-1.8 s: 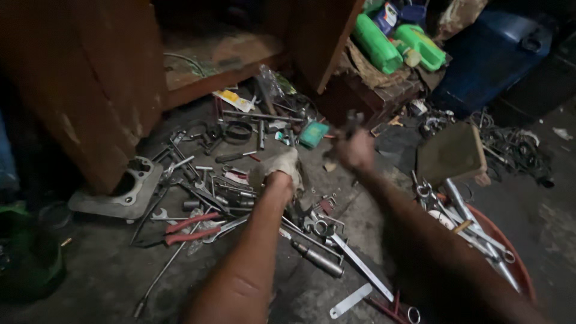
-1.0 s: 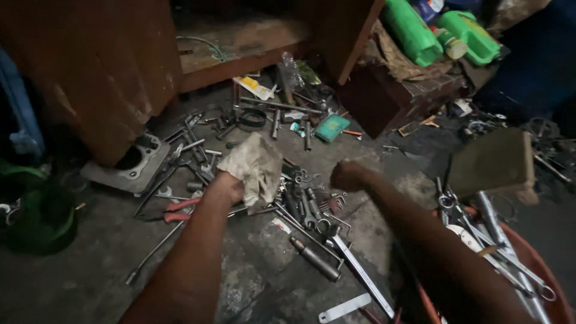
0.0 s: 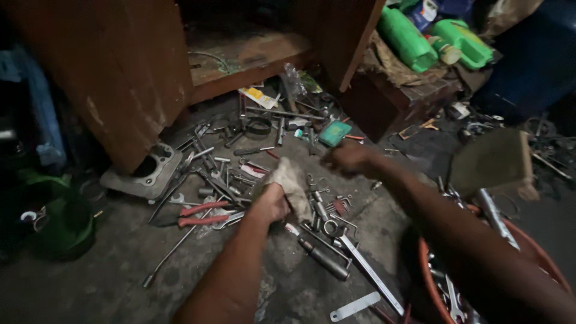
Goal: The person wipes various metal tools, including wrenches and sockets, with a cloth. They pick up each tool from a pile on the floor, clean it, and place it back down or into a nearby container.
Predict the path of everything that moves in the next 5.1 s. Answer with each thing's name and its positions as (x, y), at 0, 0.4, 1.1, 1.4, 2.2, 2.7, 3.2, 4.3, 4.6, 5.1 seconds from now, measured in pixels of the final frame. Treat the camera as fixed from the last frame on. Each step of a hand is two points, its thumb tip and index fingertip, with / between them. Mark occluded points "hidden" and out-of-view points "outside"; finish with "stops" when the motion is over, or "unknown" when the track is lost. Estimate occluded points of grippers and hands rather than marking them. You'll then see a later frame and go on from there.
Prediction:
dirty beige cloth: (292, 184) (278, 178) (295, 176) (274, 169) (270, 177) (285, 167) (299, 180) (310, 176) (302, 179) (319, 168)
silver open-end wrench: hidden (280, 150) (286, 147) (286, 162) (274, 151) (297, 132) (286, 140) (291, 156) (294, 153) (317, 188)
left hand: (282, 161)/(299, 181) (288, 162)/(291, 170) (298, 165)/(301, 163) (282, 160)/(286, 164) (274, 166)/(276, 169) (278, 179)/(287, 179) (296, 165)/(294, 166) (287, 178)/(289, 181) (286, 175)/(290, 179) (308, 191)/(305, 197)
right hand: (329, 160)/(327, 166) (296, 177)/(291, 164) (319, 150)/(318, 160) (287, 170)/(283, 150) (287, 172)/(285, 175) (302, 160)/(306, 147) (303, 165)/(300, 155) (326, 156)/(320, 157) (296, 173)/(297, 167) (346, 151)/(349, 152)

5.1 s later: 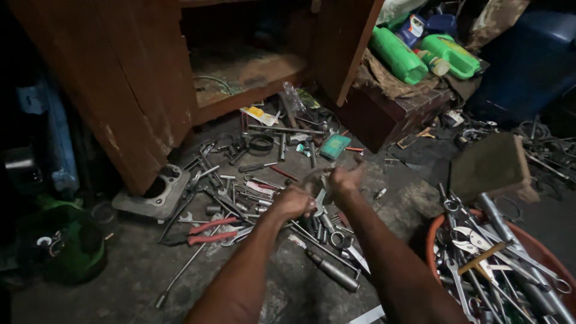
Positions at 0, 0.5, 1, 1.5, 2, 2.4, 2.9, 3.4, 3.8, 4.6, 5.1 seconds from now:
dirty beige cloth: (320, 180) (332, 177) (328, 179) (312, 209) (319, 197) (300, 189) (305, 199) (325, 203) (341, 180) (318, 199) (304, 212)
silver open-end wrench: (319, 200) (316, 192) (308, 201) (303, 207) (297, 213) (280, 208) (289, 208) (298, 207) (295, 195) (285, 173) (326, 189)
left hand: (309, 203)/(307, 209) (301, 199)/(304, 198) (292, 204)/(290, 207) (304, 205)/(292, 204) (296, 210)/(286, 223) (276, 202)/(272, 218) (296, 203)/(275, 206) (287, 205)/(287, 215) (287, 196)/(276, 207) (282, 180)/(287, 190) (305, 204)/(303, 205)
right hand: (345, 162)/(348, 163) (336, 165)/(340, 151) (322, 171)/(317, 166) (311, 197)/(317, 192) (314, 188)/(309, 186) (321, 167)/(316, 166) (306, 190)/(304, 188) (329, 181)/(319, 187) (346, 173)/(335, 162) (334, 176)/(324, 174) (313, 185)/(308, 193)

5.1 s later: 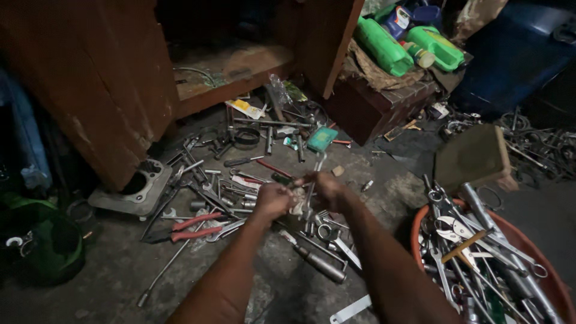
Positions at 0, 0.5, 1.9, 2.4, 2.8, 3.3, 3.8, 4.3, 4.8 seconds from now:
dirty beige cloth: (293, 205) (260, 192) (254, 189) (260, 148) (266, 152) (264, 155) (259, 174) (247, 145) (241, 146)
long double ring wrench: (347, 253) (347, 253) (327, 223) (210, 145) (248, 189) (275, 191) (274, 214) (267, 217) (164, 239)
red T-handle socket wrench: hidden (394, 321) (353, 274) (287, 217) (296, 236) stops
left hand: (294, 198)/(292, 198) (243, 180)/(254, 175) (257, 178)/(264, 185) (263, 138)/(272, 145) (267, 163)/(264, 158) (271, 147)/(273, 158) (263, 172)/(259, 174) (250, 163)/(248, 163) (240, 138)/(233, 151)
right hand: (301, 178)/(296, 186) (384, 205)/(385, 210) (320, 189)/(325, 183) (283, 116)/(286, 119) (275, 126)/(291, 140) (329, 192)/(336, 186) (285, 167)/(281, 152) (284, 168)/(277, 155) (258, 167)/(259, 159)

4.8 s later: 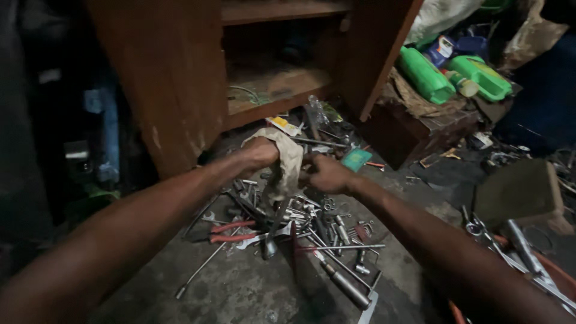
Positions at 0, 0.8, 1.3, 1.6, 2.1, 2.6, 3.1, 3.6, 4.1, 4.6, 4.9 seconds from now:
dirty beige cloth: (284, 157) (272, 140) (291, 149) (293, 145) (298, 136) (281, 194) (267, 131) (293, 154) (284, 181) (286, 181) (284, 153)
long double ring wrench: (284, 205) (346, 196) (342, 177) (320, 154) (345, 205) (345, 157) (301, 147) (294, 187) (262, 202) (298, 160) (270, 154)
left hand: (284, 150)/(276, 161) (273, 137)/(285, 137) (283, 116)/(306, 130) (292, 122)/(308, 126) (293, 120)/(296, 118) (280, 188)/(274, 195) (272, 131)/(279, 129) (297, 133)/(305, 153) (302, 138)/(304, 154) (312, 160)/(307, 171) (292, 150)/(289, 152)
right hand: (300, 177)/(300, 171) (307, 143)/(296, 144) (314, 139)/(309, 135) (301, 159)/(308, 132) (291, 149)/(296, 134) (303, 183)/(297, 175) (304, 159)/(312, 152) (295, 131)/(296, 138) (310, 128)/(320, 128) (334, 158)/(331, 147) (346, 153)/(345, 141)

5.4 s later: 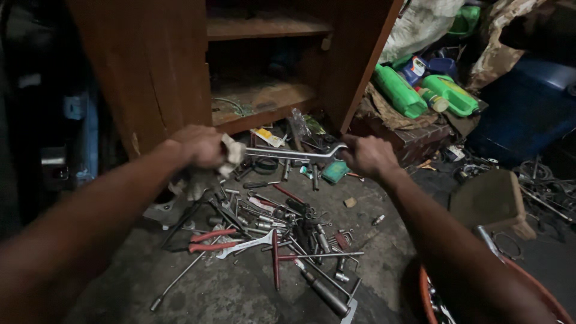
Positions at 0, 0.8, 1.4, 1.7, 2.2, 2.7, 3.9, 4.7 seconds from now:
dirty beige cloth: (220, 160) (226, 133) (229, 146) (219, 132) (232, 170) (238, 135) (312, 207) (332, 220)
long double ring wrench: (275, 154) (283, 149) (294, 140) (280, 137) (300, 150) (275, 153) (466, 261) (510, 271)
left hand: (226, 161)/(210, 157) (207, 93)/(223, 98) (215, 99)/(214, 101) (210, 111)/(215, 107) (234, 127)/(236, 132) (215, 94)/(222, 94) (321, 198)/(322, 188) (332, 210)/(341, 199)
right hand: (344, 155)/(342, 144) (349, 169)/(343, 171) (366, 154)/(360, 157) (351, 144)/(354, 149) (361, 138)/(372, 151) (295, 192)/(313, 186) (479, 263)/(465, 253) (424, 245)/(424, 240)

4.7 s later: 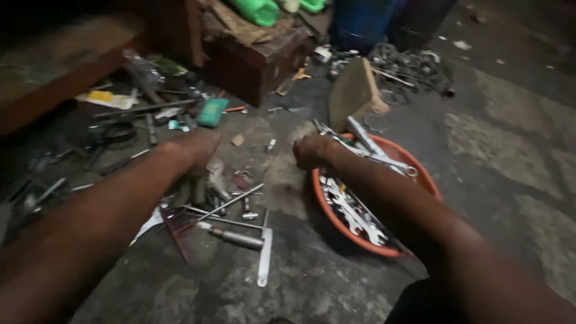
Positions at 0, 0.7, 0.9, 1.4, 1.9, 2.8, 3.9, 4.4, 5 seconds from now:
dirty beige cloth: (205, 180) (124, 152) (86, 162) (44, 187) (103, 173) (143, 160) (198, 163) (212, 171) (200, 175)
red T-handle socket wrench: (207, 216) (207, 216) (207, 215) (199, 186) (158, 155) (98, 148) (188, 140) (216, 88) (241, 78)
left hand: (200, 170)/(208, 153) (68, 138)/(102, 130) (27, 178)/(44, 158) (18, 180)/(27, 166) (69, 162)/(83, 156) (144, 149)/(155, 149) (195, 166)/(196, 165) (199, 148)/(213, 154) (185, 150)/(201, 156)
right hand: (304, 163)/(304, 158) (248, 207)/(248, 197) (242, 214)/(240, 203) (221, 162)/(223, 154) (189, 162)/(194, 161) (144, 182)/(153, 183) (174, 129)/(178, 136) (210, 76)/(205, 79) (236, 70)/(229, 73)

